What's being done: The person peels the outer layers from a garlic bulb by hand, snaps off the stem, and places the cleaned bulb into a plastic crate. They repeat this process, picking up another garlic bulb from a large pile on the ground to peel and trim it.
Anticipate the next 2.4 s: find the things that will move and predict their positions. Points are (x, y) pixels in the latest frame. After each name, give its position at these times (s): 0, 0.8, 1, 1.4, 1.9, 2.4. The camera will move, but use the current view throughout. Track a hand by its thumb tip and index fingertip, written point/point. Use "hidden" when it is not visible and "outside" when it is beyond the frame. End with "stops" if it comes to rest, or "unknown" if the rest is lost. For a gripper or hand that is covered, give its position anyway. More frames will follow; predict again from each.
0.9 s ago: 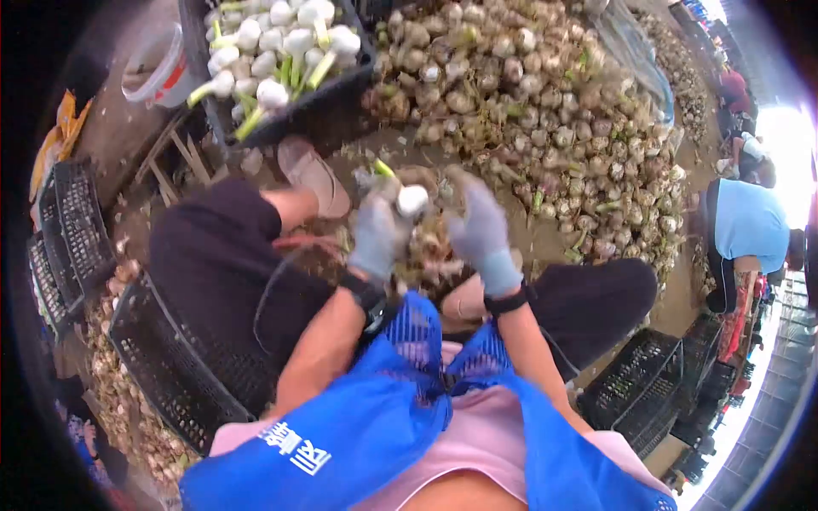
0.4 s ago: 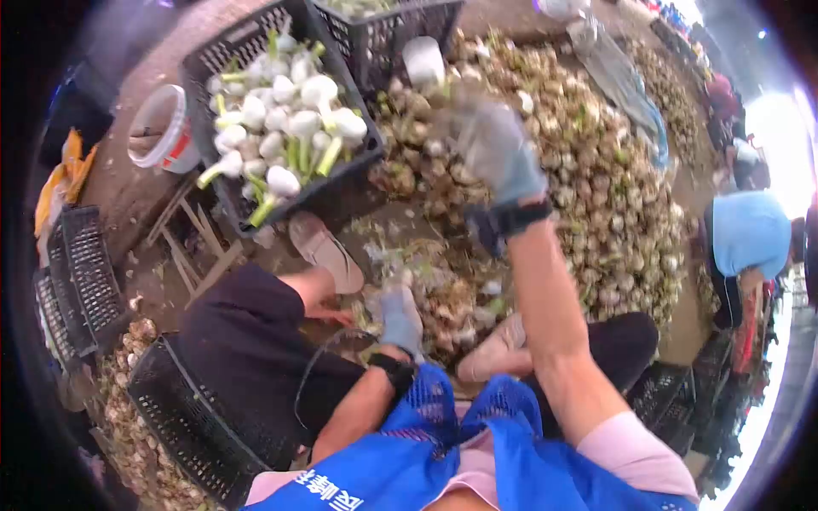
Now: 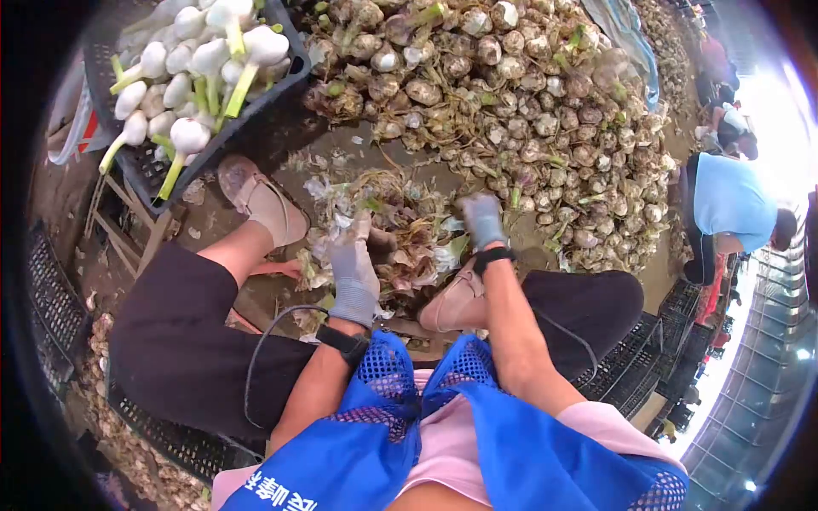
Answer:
garlic bulb with papery skin and green stem: hidden (407, 216) (404, 239) (417, 256) stops
left hand: (362, 214)/(379, 229) (387, 218)/(394, 208) (396, 245)/(401, 213) (413, 267)/(409, 229) (402, 262)/(409, 232) (399, 261)/(411, 230)
right hand: (468, 200)/(467, 199) (437, 215)/(431, 191) (460, 239)/(448, 218) (448, 252)/(433, 244) (448, 253)/(436, 240) (458, 274)/(441, 256)

